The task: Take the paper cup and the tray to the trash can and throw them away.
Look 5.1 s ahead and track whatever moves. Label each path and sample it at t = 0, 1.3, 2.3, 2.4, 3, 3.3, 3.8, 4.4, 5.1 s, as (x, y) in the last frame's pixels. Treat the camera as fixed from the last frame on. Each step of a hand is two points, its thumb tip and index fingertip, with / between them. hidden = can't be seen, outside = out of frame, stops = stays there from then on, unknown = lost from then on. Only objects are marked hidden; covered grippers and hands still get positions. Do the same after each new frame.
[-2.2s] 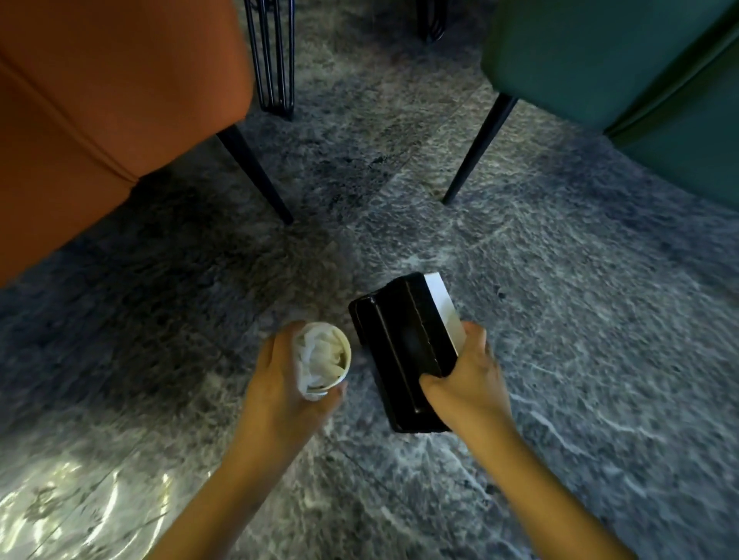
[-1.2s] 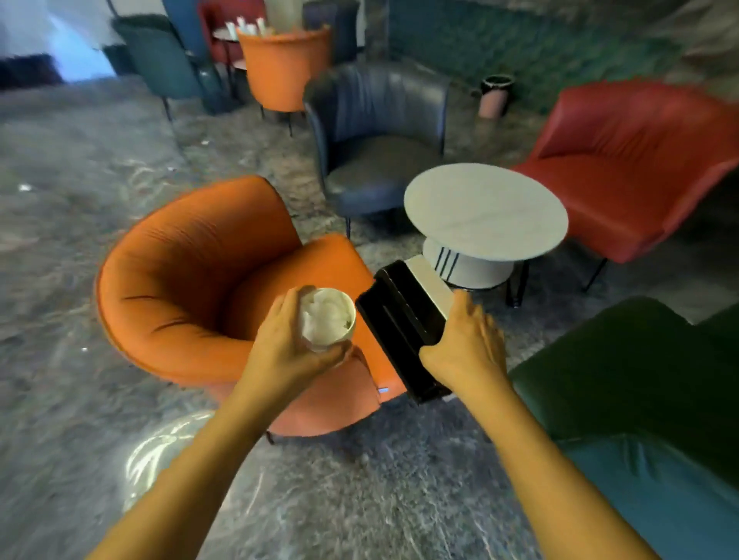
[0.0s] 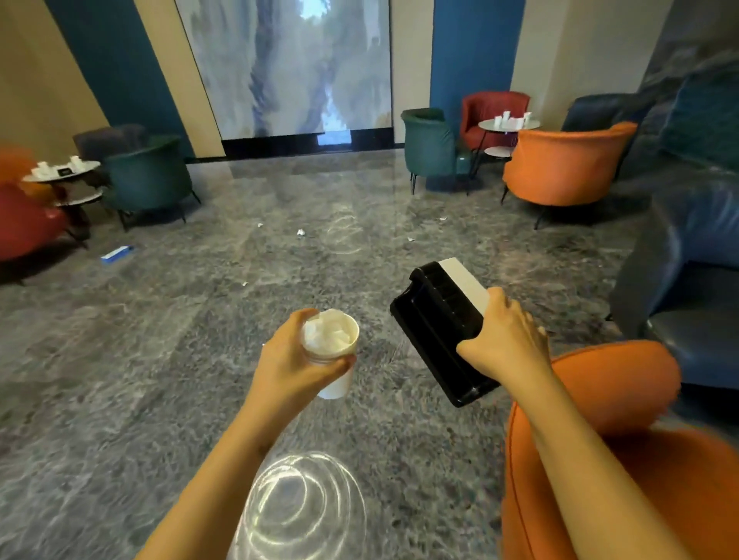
paper cup stuffed with tissue: (331, 346) (532, 126) (692, 103) (711, 100) outside outside outside outside outside
black plastic tray with white sleeve: (445, 330) (566, 149) (720, 121) (738, 117) outside outside outside outside outside
left hand: (353, 358)/(330, 315) (534, 132)/(536, 119) (692, 107)/(698, 96) (712, 103)/(718, 93) outside outside outside outside outside
right hand: (464, 339)/(488, 299) (568, 150)/(590, 137) (721, 121)/outside outside outside outside outside outside outside

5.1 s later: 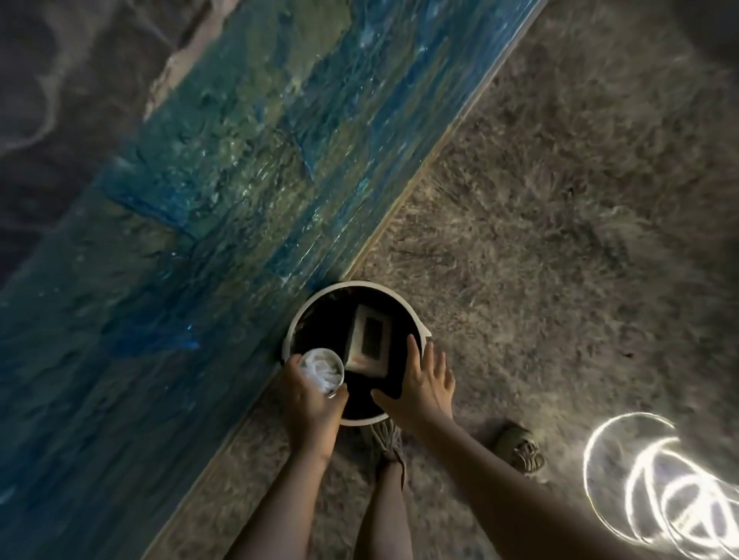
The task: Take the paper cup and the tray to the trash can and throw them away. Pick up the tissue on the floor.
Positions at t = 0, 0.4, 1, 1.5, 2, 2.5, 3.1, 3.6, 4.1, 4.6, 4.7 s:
paper cup stuffed with tissue: (322, 372) (343, 338) hidden hidden hidden hidden hidden hidden hidden hidden hidden
left hand: (347, 386)/(307, 356) (366, 358)/(331, 326) unknown
right hand: (370, 387)/(414, 331) (380, 367)/(418, 321) outside unknown

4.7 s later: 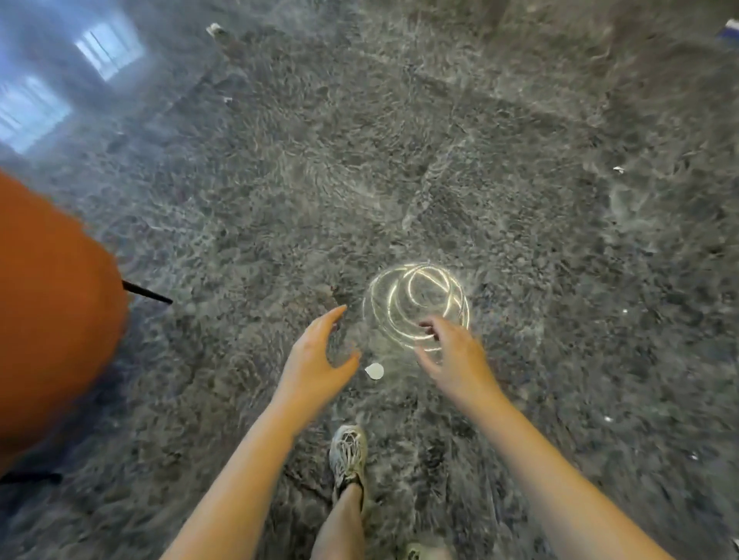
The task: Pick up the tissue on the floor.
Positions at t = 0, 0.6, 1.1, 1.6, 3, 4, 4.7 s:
round white paper disc: (374, 371) (374, 371) (369, 371) (356, 280) outside outside (201, 85)
left hand: (361, 350)/(344, 301) (366, 363)/(356, 339) (364, 373)/(353, 349) (367, 287)/(366, 262) outside outside (204, 89)/(201, 85)
right hand: (412, 346)/(416, 323) (374, 372)/(381, 354) (374, 370)/(376, 368) (365, 283)/(363, 278) outside outside (229, 100)/(225, 97)

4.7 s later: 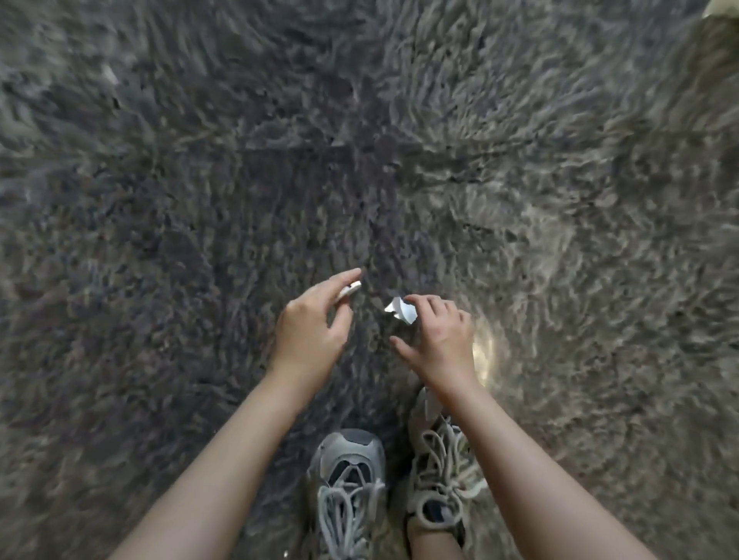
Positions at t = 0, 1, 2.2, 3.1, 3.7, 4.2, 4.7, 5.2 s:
round white paper disc: (349, 290) hidden outside hidden hidden hidden hidden hidden

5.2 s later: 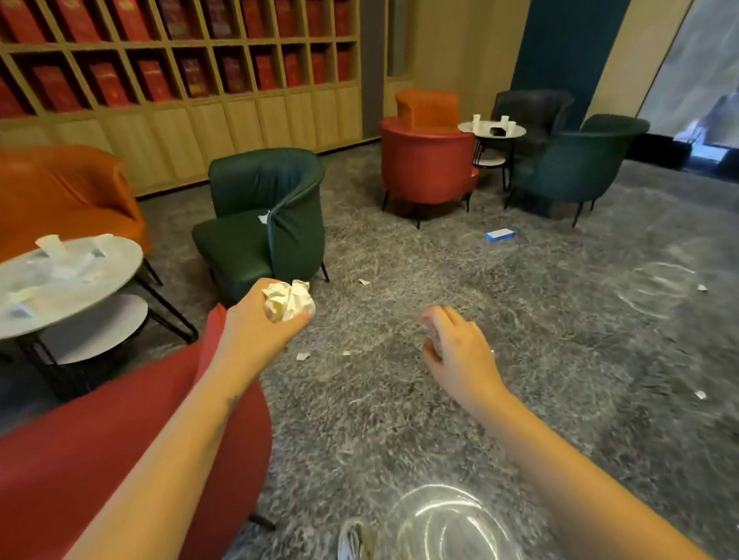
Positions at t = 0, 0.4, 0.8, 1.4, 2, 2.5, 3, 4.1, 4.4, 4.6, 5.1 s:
crumpled white paper wad: (288, 300) (284, 185) (316, 168) (335, 166) (343, 232) (354, 277) (356, 251) (357, 264) (349, 299) (347, 319) (347, 352)
flat torn paper piece: (364, 281) (364, 281) (364, 281) (364, 281) (364, 281) (365, 285) (359, 244) (356, 262) (345, 295) (343, 315) (345, 348)
left hand: (316, 306)/(293, 301) (299, 189)/(287, 182) (327, 170)/(316, 165) (341, 168)/(332, 164) (348, 233)/(340, 231) (358, 275)/(351, 278) (358, 249)/(351, 254) (361, 265)/(352, 263) (350, 297)/(345, 300) (347, 314)/(342, 323) (346, 347)/(344, 356)
right hand: (423, 345)/(418, 321) (378, 226)/(376, 214) (385, 188)/(383, 183) (368, 173)/(365, 169) (365, 243)/(360, 242) (365, 286)/(360, 284) (357, 245)/(357, 245) (355, 263)/(349, 263) (340, 295)/(334, 296) (339, 317)/(333, 319) (347, 354)/(341, 354)

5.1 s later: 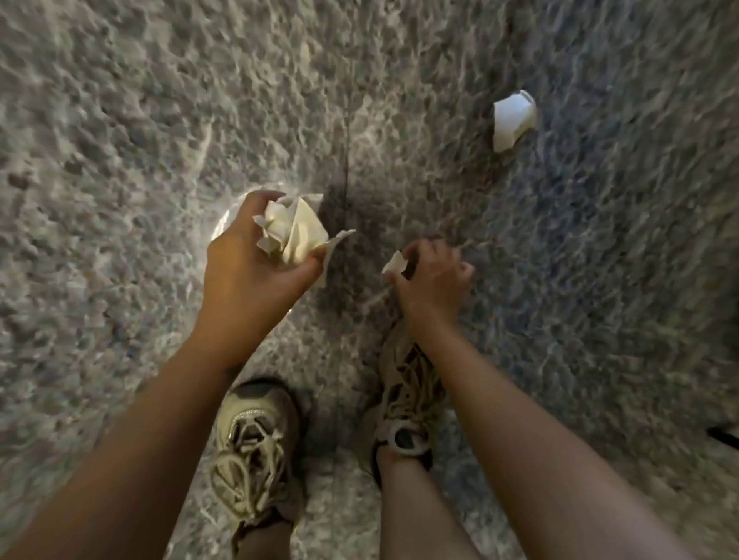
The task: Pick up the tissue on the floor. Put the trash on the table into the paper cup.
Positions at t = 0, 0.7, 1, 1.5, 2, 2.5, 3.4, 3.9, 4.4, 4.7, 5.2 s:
crumpled white paper wad: (292, 229) (430, 61) (439, 71) hidden hidden hidden hidden hidden hidden hidden hidden
flat torn paper piece: (336, 242) (466, 94) (472, 103) hidden hidden hidden hidden hidden hidden hidden hidden
left hand: (331, 248)/(299, 202) (467, 89)/(426, 56) (469, 101)/(438, 59) unknown
right hand: (389, 267)/(407, 254) (508, 104)/(519, 109) (499, 126)/(517, 122) unknown

